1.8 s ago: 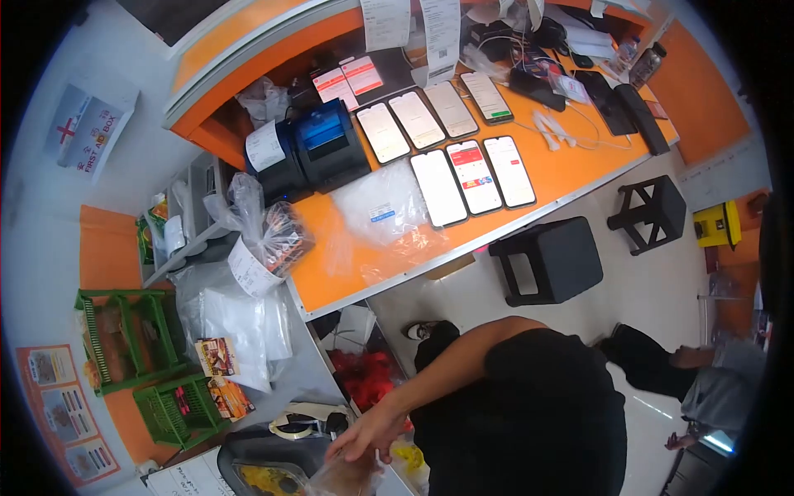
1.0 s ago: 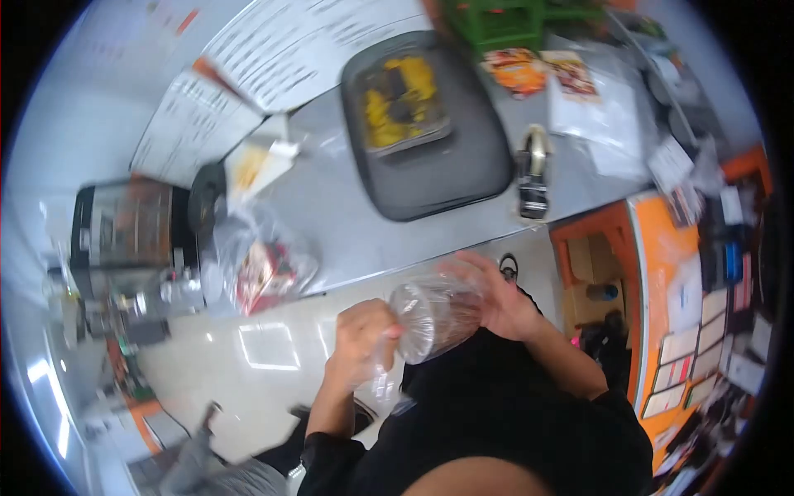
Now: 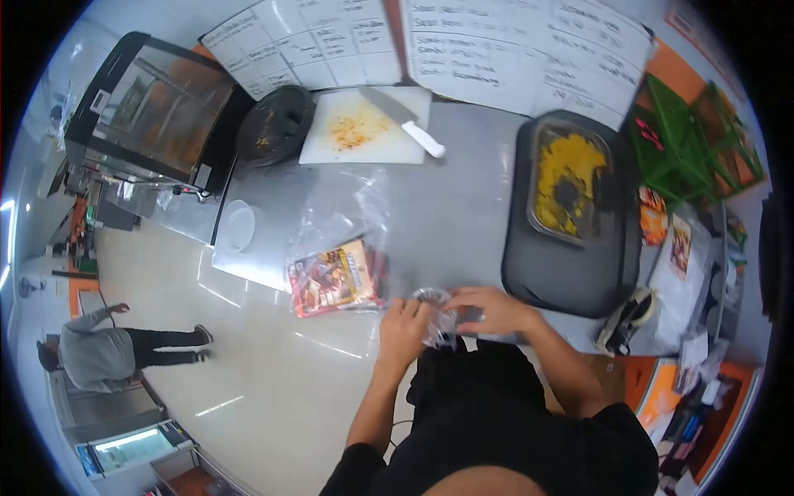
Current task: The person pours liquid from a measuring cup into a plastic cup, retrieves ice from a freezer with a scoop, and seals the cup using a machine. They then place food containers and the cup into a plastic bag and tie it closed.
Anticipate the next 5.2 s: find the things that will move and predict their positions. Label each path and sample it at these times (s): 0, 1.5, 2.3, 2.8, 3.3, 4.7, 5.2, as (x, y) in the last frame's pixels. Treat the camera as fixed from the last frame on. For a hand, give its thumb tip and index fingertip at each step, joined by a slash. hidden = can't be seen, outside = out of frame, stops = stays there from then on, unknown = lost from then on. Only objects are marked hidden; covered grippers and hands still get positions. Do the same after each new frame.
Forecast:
plastic cup of brown drink in a clear bag: (433, 312) (446, 291) stops
thin twist tie: hidden (390, 159) (452, 292) (447, 289) hidden (448, 295) (451, 293)
left hand: (428, 318)/(427, 312) (444, 298)/(444, 288) (445, 299)/(446, 288) (431, 305)/(444, 289) (436, 289)/(444, 278) (439, 293)/(444, 283) (445, 294)/(451, 285)
right hand: (463, 318)/(452, 302) (403, 145)/(400, 141) (464, 293)/(459, 287) (458, 286)/(460, 268) (455, 293)/(456, 280) (457, 296)/(458, 289) (458, 296)/(458, 287)

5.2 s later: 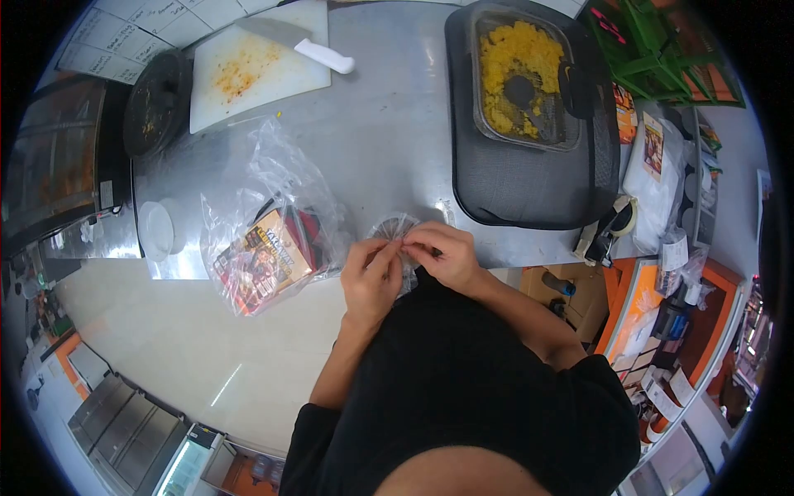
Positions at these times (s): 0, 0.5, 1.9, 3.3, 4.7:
plastic cup of brown drink in a clear bag: (395, 237) (396, 239) (231, 300) (221, 296) (189, 275)
clear plastic bag with red food boxes: (268, 250) (268, 250) (248, 265) (231, 270) (270, 266)
left hand: (394, 247)/(399, 237) (397, 242)/(394, 232) (155, 306)/(157, 304) (155, 369)/(153, 369) (244, 355)/(226, 330)
right hand: (410, 244)/(408, 235) (420, 239)/(408, 225) (239, 335)/(233, 243) (214, 298)/(204, 281) (227, 391)/(214, 377)

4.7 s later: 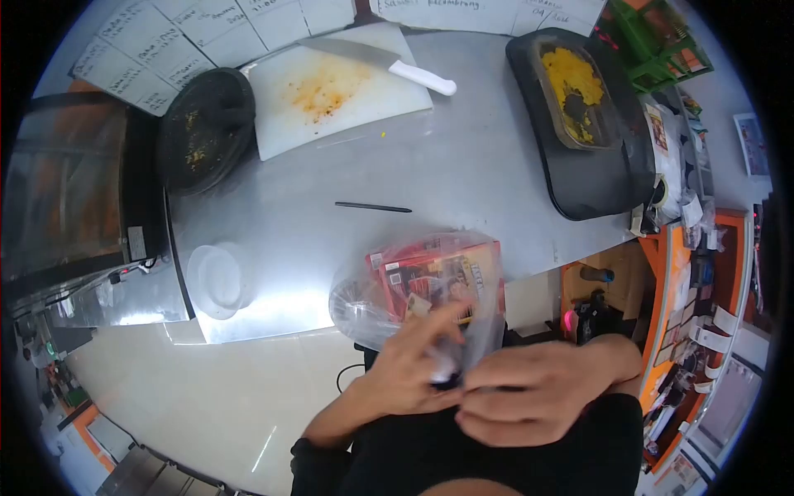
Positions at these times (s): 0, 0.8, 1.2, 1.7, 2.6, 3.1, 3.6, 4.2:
plastic cup of brown drink in a clear bag: (362, 310) (358, 301) (376, 305) (401, 310) (504, 360) (553, 381) (600, 229) hidden
clear plastic bag with red food boxes: (434, 288) (434, 294) (427, 281) (409, 260) (510, 402) (516, 328) (535, 300) (536, 228)
left hand: (470, 382)/(461, 356) (403, 334)/(402, 311) (425, 300)/(431, 262) (426, 237)/(421, 220) (583, 436)/(600, 421) (583, 362)/(580, 345) (555, 279)/(550, 272) (544, 207)/(527, 205)
right hand: (495, 421)/(483, 411) (434, 346)/(427, 331) (399, 342)/(394, 322) (400, 271)/(407, 239) (576, 355)/(530, 299) (550, 290)/(541, 258) (621, 287)/(604, 244) (692, 255)/(694, 254)

